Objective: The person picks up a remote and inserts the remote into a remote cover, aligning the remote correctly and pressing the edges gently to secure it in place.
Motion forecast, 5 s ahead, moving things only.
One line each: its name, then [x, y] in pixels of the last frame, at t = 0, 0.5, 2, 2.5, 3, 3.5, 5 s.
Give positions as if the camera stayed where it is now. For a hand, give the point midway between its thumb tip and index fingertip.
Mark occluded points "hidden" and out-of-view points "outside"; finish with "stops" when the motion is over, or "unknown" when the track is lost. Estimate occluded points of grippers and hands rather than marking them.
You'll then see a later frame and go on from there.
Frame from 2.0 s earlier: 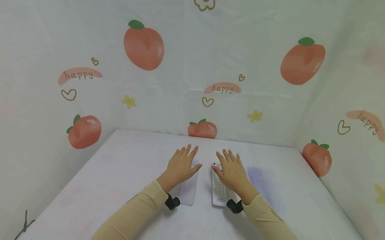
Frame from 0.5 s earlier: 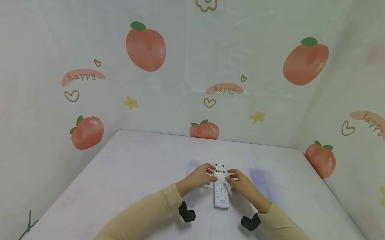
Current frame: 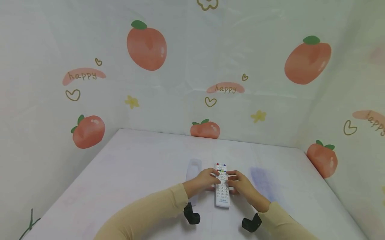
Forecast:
white remote control: [222, 184] [220, 184] [222, 175] [224, 169] [223, 172] [224, 175] [224, 177]
left hand: [219, 181] [219, 180] [218, 169] stops
right hand: [226, 180] [223, 181] [224, 175] [226, 171] [226, 169] [230, 160] [229, 164]

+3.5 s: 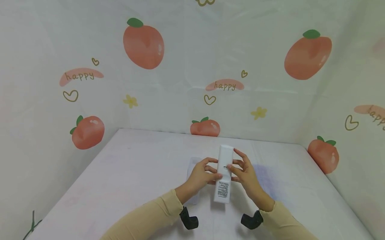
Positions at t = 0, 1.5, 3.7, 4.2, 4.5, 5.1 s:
white remote control: [224, 173] [224, 175] [210, 148] [209, 152] [209, 153] [205, 151]
left hand: [220, 170] [219, 170] [188, 166] stops
right hand: [230, 158] [229, 162] [217, 142] [217, 148] [216, 149] [210, 144]

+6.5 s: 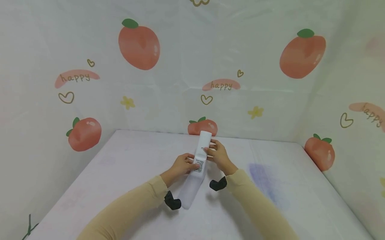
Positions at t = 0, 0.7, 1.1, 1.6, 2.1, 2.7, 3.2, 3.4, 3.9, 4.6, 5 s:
white remote control: [202, 154] [203, 137] [210, 142] [212, 146] [215, 145] [217, 145] [211, 141] [211, 141] [212, 144] [220, 147] [214, 154]
translucent silicone remote cover: [194, 182] [201, 165] [209, 171] [208, 174] [212, 174] [210, 173] [209, 168] [208, 169] [214, 172] [213, 172] [207, 177]
left hand: [196, 163] [200, 146] [205, 152] [206, 155] [203, 157] [208, 154] [206, 151] [205, 151] [207, 153] [206, 158] [205, 158]
right hand: [205, 144] [211, 151] [213, 151] [211, 150] [213, 150] [214, 151] [217, 152] [217, 156] [217, 151] [218, 152] [213, 155]

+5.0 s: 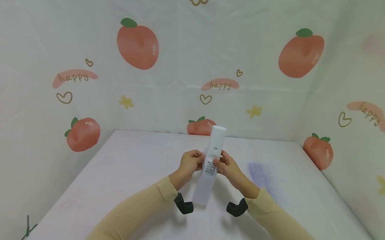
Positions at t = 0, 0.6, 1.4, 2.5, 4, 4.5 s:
translucent silicone remote cover: [207, 177] [210, 179] [215, 182] [210, 177] stops
left hand: [204, 157] [210, 156] [215, 164] [204, 160] [210, 159] [210, 161]
right hand: [212, 155] [213, 157] [221, 155] [214, 154] [218, 157] [216, 152]

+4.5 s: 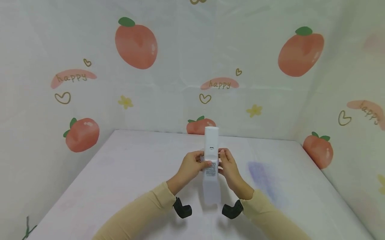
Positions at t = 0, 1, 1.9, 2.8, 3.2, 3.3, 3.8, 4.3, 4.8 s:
white remote control: [211, 154] [212, 157] [212, 159] [215, 159] [214, 161] [214, 162] [214, 157] stops
left hand: [210, 161] [203, 155] [210, 161] [213, 162] [211, 165] [211, 165] [204, 158] [202, 156] [209, 157]
right hand: [216, 151] [212, 156] [215, 155] [218, 156] [214, 155] [214, 156] [213, 154] [209, 155] [213, 150]

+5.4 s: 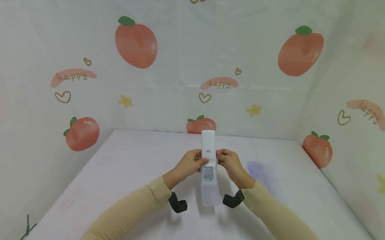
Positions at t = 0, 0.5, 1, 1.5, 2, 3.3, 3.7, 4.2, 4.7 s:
left hand: [207, 158] [205, 158] [203, 153] [201, 155] [203, 150] [207, 160] [208, 159] [204, 159] [202, 156]

